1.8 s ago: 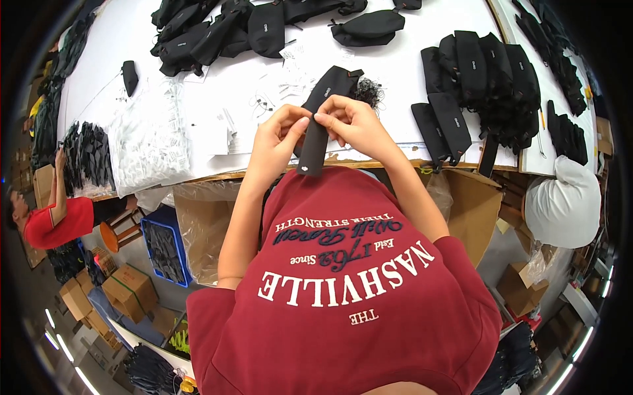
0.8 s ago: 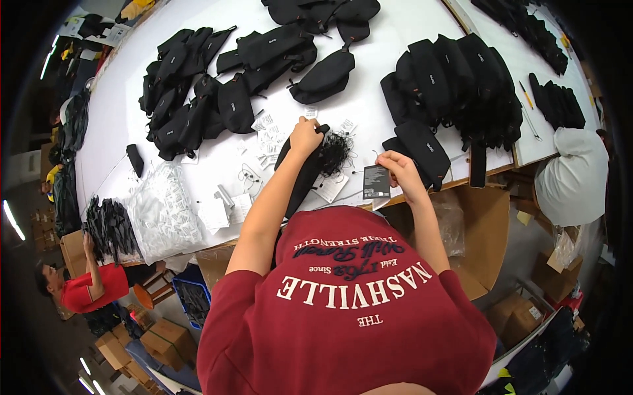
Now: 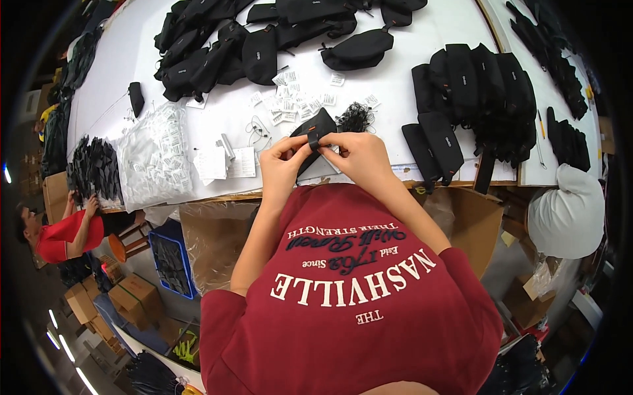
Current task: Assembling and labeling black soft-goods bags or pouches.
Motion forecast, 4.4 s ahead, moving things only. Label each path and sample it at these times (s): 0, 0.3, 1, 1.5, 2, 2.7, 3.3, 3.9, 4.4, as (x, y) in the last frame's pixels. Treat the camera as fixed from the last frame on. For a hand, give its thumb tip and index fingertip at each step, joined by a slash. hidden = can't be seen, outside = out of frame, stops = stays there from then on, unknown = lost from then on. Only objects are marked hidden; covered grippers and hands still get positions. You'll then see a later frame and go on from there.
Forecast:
black zippered pouch: (315, 134) (313, 136) (327, 167) (352, 175) (354, 175) (361, 183) (393, 202) (349, 172) (358, 170)
dark gray hang tag: hidden hidden hidden (344, 163) (327, 176) (352, 188) (418, 189) (409, 202) (390, 202)
left hand: (309, 148)/(308, 140) (309, 153)/(308, 148) (314, 151)/(317, 136) (352, 161)/(355, 159) (331, 176)/(338, 170) (353, 175)/(355, 171) (415, 187)/(415, 183) (374, 194)/(387, 189) (361, 197)/(368, 190)
right hand: (323, 152)/(324, 148) (324, 157)/(325, 150) (344, 144)/(341, 134) (398, 127)/(393, 122) (414, 141)/(408, 141) (369, 183)/(376, 182) (413, 198)/(415, 191) (418, 203)/(418, 205) (374, 198)/(377, 196)

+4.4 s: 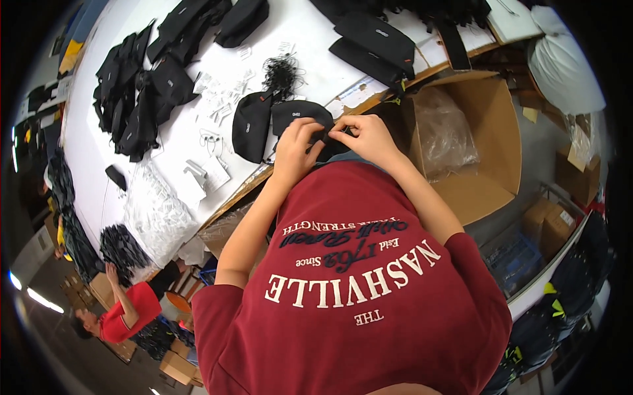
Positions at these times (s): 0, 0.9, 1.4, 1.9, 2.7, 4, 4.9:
black zippered pouch: (302, 118) (270, 130) (262, 146) (268, 145) (320, 149) (222, 144) (244, 180)
dark gray hang tag: (346, 130) (274, 163) (265, 169) (269, 167) (330, 144) (285, 158) (250, 75)
left hand: (322, 142)/(321, 131) (255, 150)/(261, 148) (260, 153)/(261, 157) (267, 143)/(264, 144) (332, 199)/(331, 192) (220, 175)/(211, 154) (236, 196)/(226, 185)
right hand: (335, 136)/(338, 132) (289, 127)/(287, 121) (267, 140)/(273, 143) (269, 140)/(277, 143) (331, 143)/(321, 140) (281, 184)/(287, 177) (252, 67)/(250, 83)

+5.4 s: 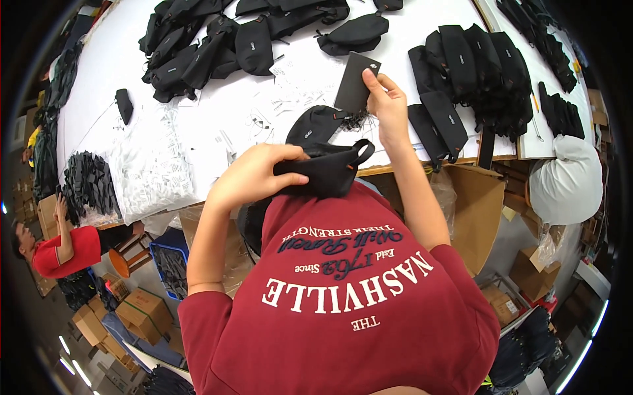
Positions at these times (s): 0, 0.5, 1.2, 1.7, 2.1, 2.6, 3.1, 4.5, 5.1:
black zippered pouch: (321, 170) (308, 135) (304, 96) (266, 136) (281, 164) (239, 159) (232, 155) (450, 114) (452, 118)
dark gray hang tag with white card: hidden hidden hidden hidden hidden hidden hidden (226, 145) (219, 156)
left hand: (304, 180)/(299, 166) (301, 95)/(303, 98) (287, 94)/(262, 68) (235, 99)/(236, 85) (267, 96)/(278, 85) (201, 79)/(221, 67) (197, 76)/(217, 62) (226, 146)/(215, 138) (216, 158)/(209, 157)
right hand: (363, 75)/(360, 88) (335, 164)/(348, 159) (344, 129)/(344, 118) (331, 141)/(339, 141) (324, 95)/(327, 90) (307, 176)/(305, 167) (307, 191)/(309, 178) (448, 149)/(453, 136) (357, 139)/(358, 135)

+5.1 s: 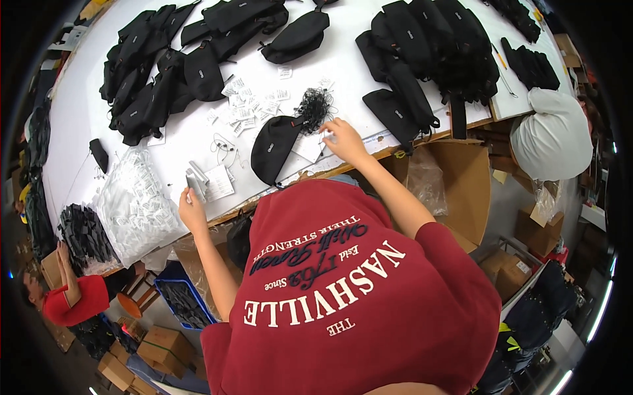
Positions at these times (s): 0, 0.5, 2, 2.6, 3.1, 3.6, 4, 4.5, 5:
dark gray hang tag with white card: (196, 185) (196, 189) (283, 163) (293, 170) (294, 193) (321, 153) (326, 178) (369, 171) (358, 162)
thin black tag string: (324, 133) (342, 126) (292, 137) (294, 141) (291, 155) (286, 161) (292, 155) (351, 128) (378, 120)
left hand: (193, 188)/(186, 187) (192, 182)/(182, 183) (285, 154)/(280, 136) (290, 154)/(290, 143) (289, 163)/(288, 161) (277, 161)/(276, 162) (266, 145)/(268, 144) (297, 131)/(292, 119) (295, 125)/(291, 120)
right hand: (324, 140)/(324, 136) (344, 126)/(351, 127) (305, 143)/(308, 139) (299, 143)/(300, 143) (296, 153)/(297, 169) (306, 143)/(292, 158) (302, 148)/(292, 153) (356, 136)/(347, 138) (379, 128)/(369, 129)

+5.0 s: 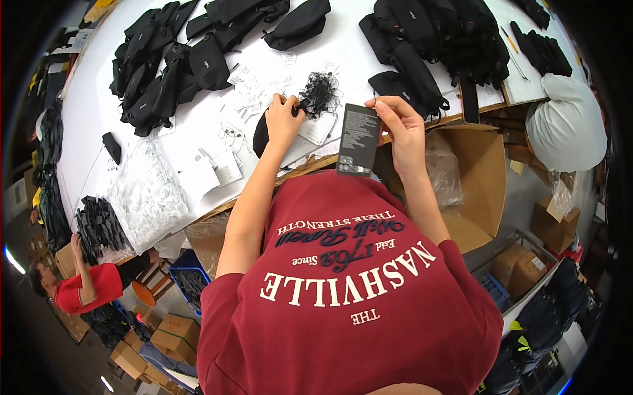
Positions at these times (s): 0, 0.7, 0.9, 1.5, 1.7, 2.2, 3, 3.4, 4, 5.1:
black zippered pouch: (270, 131) (257, 148) (274, 132) (300, 123) (301, 122) (275, 146) (246, 153) (257, 136) (257, 142) (312, 162)
dark gray hang tag with white card: (358, 140) (275, 171) (285, 196) (365, 156) (377, 159) (343, 153) (274, 143) (265, 144) (269, 149) (354, 162)
left hand: (300, 110)/(296, 105) (238, 165)/(234, 163) (247, 161)/(240, 154) (342, 113)/(340, 101) (333, 121)/(334, 113) (276, 167)/(274, 170) (245, 174)/(245, 171) (264, 168)/(266, 169) (278, 169)/(278, 171) (353, 209)/(349, 205)
right hand: (377, 104)/(367, 105) (314, 207)/(305, 210) (316, 216)/(308, 214) (379, 160)/(379, 162) (380, 150)/(378, 152) (293, 153)/(291, 150) (296, 139)/(297, 133) (282, 159)/(279, 148) (281, 153)/(279, 142) (309, 167)/(323, 153)

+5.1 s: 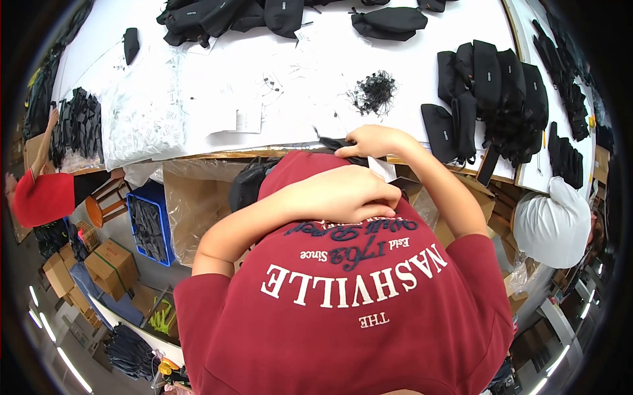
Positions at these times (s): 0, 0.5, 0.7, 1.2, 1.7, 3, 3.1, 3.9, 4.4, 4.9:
black zippered pouch: (344, 151) (347, 135) (343, 140) (342, 161) (318, 143) (326, 141) (327, 135) (350, 116) (355, 92) (331, 98)
dark gray hang tag with white card: (382, 169) hidden hidden hidden (388, 167) (387, 75) (395, 67) hidden hidden hidden
left hand: (384, 217)/(379, 211) (326, 154)/(336, 145) (328, 161)/(339, 147) (321, 174)/(328, 161) (299, 158)/(289, 150) (311, 152)/(302, 135) (311, 149)/(305, 131) (305, 63)/(294, 56) (335, 77)/(330, 55) (288, 48)/(295, 37)
right hand: (340, 154)/(354, 146) (376, 142)/(365, 135) (376, 148)/(363, 136) (355, 146)/(346, 150) (383, 184)/(364, 144) (392, 65)/(384, 74) (399, 58)/(390, 68) (368, 138)/(380, 133) (376, 119)/(382, 114) (412, 117)/(409, 134)

